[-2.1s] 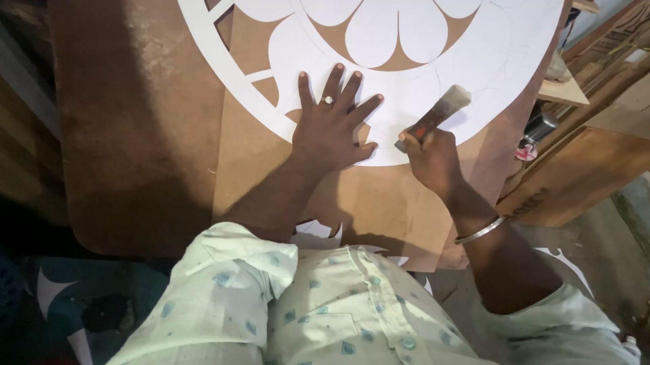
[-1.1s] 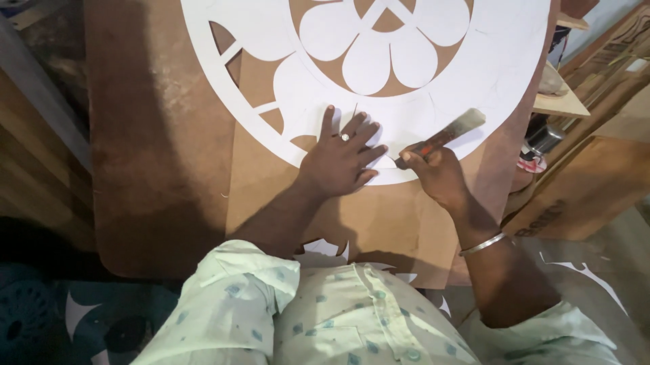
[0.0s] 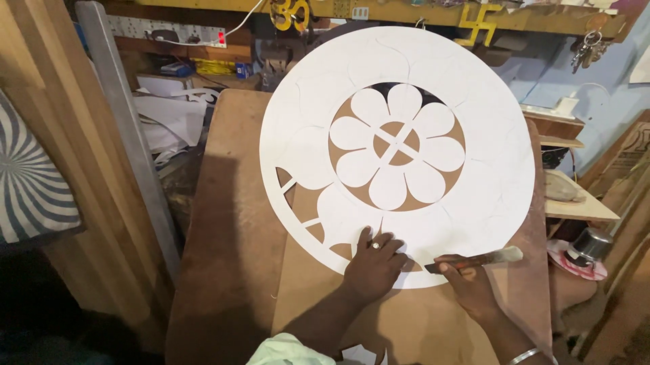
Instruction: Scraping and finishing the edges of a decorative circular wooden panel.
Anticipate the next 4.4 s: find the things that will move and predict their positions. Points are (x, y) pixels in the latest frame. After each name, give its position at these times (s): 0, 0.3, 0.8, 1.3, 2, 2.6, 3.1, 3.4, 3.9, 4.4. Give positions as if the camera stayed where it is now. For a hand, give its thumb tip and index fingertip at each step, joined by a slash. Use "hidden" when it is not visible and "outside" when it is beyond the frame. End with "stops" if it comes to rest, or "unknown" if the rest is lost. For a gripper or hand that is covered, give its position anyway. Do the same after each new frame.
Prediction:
white circular floral cut-out panel: (396, 143) (395, 141) (395, 142) (389, 145) (373, 173) (368, 200) (378, 211) (431, 240) (428, 243) (425, 242)
flat metal cutting blade: (474, 261) (474, 258) (474, 259) (495, 258) (526, 274) (518, 268) (518, 277) (492, 280) (473, 276) (469, 275)
left hand: (400, 265)/(402, 259) (410, 280)/(412, 265) (419, 298)/(413, 265) (422, 295)/(421, 258) (430, 285)/(429, 252) (430, 284)/(431, 253) (420, 290)/(423, 253) (389, 283)/(409, 257) stops
right hand: (441, 266)/(435, 262) (441, 262)/(435, 259) (441, 263)/(435, 260) (461, 246)/(457, 240) (487, 264)/(485, 261) (480, 262)/(477, 263) (478, 273)/(475, 272) (452, 283)/(450, 279) (439, 279)/(437, 280) (436, 279)/(436, 282)

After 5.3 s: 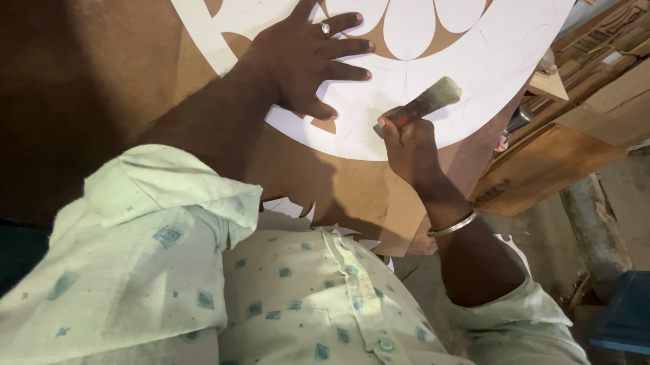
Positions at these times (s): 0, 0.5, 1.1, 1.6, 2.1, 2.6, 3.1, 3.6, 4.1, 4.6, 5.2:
white circular floral cut-out panel: (396, 66) (397, 65) (399, 50) (398, 42) (395, 43) (399, 48) (400, 49) (400, 43) (397, 32) stops
flat metal cutting blade: (417, 108) (419, 117) (413, 120) (433, 113) (426, 112) (421, 102) (421, 116) (411, 117) (431, 121) (427, 115) (420, 100)
right hand: (383, 121)/(382, 122) (384, 131)/(386, 133) (378, 136)/(385, 143) (391, 117)/(387, 123) (388, 117)/(385, 120) (385, 120)/(387, 120) (387, 133)/(388, 135) (382, 138)/(389, 146) (387, 126)/(385, 131) (383, 121)/(381, 124) (382, 116)/(382, 119)

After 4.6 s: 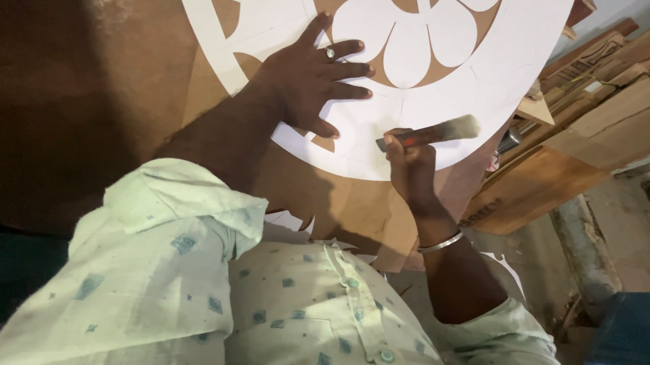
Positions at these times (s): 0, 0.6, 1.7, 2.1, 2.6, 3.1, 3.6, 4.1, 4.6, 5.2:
white circular floral cut-out panel: (404, 61) (403, 62) outside outside outside outside (280, 68) (286, 71) stops
flat metal cutting blade: (429, 135) (423, 121) (453, 183) (445, 173) (453, 152) (460, 141) (449, 134) (455, 142) (448, 135) (445, 133)
left hand: (329, 136)/(364, 94) (328, 136)/(364, 92) (330, 135)/(366, 85) (352, 121)/(348, 61) (366, 126)/(353, 65) (362, 144)/(372, 77) (361, 149)/(381, 86) (367, 153)/(390, 117) (366, 141)/(378, 116) (366, 128)/(377, 93)
right hand: (387, 138)/(384, 141) (386, 134)/(386, 136) (422, 165)/(423, 157) (429, 144)/(429, 132) (415, 135)/(409, 128) (420, 129)/(416, 129) (413, 126)/(407, 125) (421, 124)/(418, 122) (413, 123)/(409, 121) (409, 122)/(404, 120)

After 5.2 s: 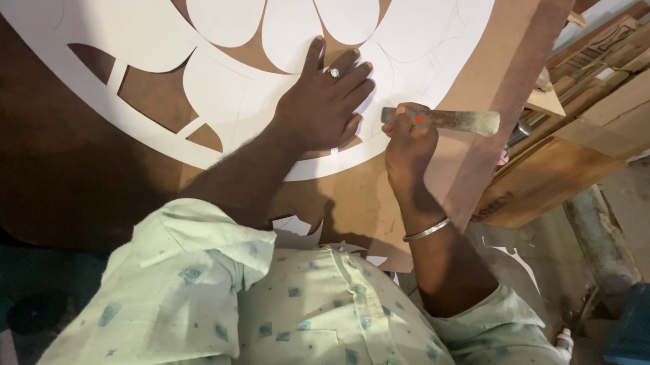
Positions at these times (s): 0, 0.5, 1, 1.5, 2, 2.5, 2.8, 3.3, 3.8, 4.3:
flat metal cutting blade: (441, 120) (442, 111) (439, 111) (436, 111) (434, 112) (431, 113) (429, 113) (426, 114) (422, 115) (417, 118)
right hand: (403, 110)/(398, 109) (400, 106)/(396, 105) (397, 107)/(392, 107) (395, 109)/(390, 109) (391, 112)/(386, 112) (389, 114)/(385, 115) (387, 115)/(383, 116) (384, 119)/(381, 119) (380, 123)/(377, 126) (378, 128)/(376, 129)

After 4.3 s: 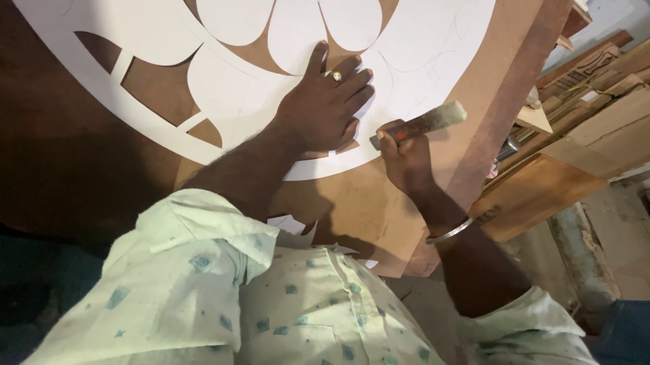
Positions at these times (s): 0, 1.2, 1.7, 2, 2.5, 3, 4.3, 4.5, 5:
white circular floral cut-out panel: (281, 61) outside outside (446, 34) (492, 72) (470, 94) (481, 142) stops
flat metal cutting blade: (419, 126) (388, 140) (371, 158) (369, 174) (365, 208) (362, 224) (328, 223) (328, 217) (367, 219)
left hand: (354, 120)/(365, 87) (356, 137)/(364, 63) (319, 159)/(365, 103) (301, 130)/(360, 77) (313, 109)/(325, 71) (319, 140)/(335, 101) (339, 145)/(356, 111) (337, 145)/(355, 113) (330, 148)/(339, 98)
right hand: (381, 134)/(379, 135) (394, 118)/(400, 92) (364, 163)/(368, 151) (345, 186)/(342, 179) (363, 178)/(368, 159) (350, 201)/(349, 176) (333, 214)/(318, 197) (331, 212)/(317, 193) (347, 187)/(342, 169)

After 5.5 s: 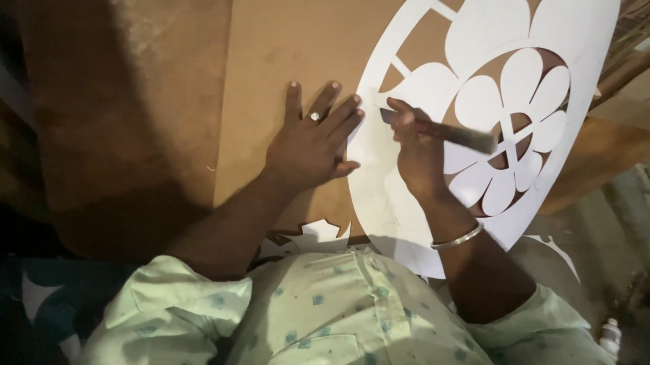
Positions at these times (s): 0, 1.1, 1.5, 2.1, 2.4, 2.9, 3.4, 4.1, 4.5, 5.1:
left hand: (353, 168)/(356, 113) (357, 111)/(343, 99) (364, 123)/(362, 115) (369, 117)/(367, 116) (360, 124)/(363, 122) (337, 137)/(339, 123) (345, 126)/(343, 120) (340, 119)/(339, 106) (341, 117)/(340, 104) (337, 110)/(341, 103)
right hand: (404, 116)/(393, 102) (416, 116)/(411, 108) (419, 115)/(406, 108) (413, 120)/(399, 109) (412, 122)/(401, 110) (416, 125)/(402, 115) (423, 123)/(408, 111) (414, 130)/(401, 120) stops

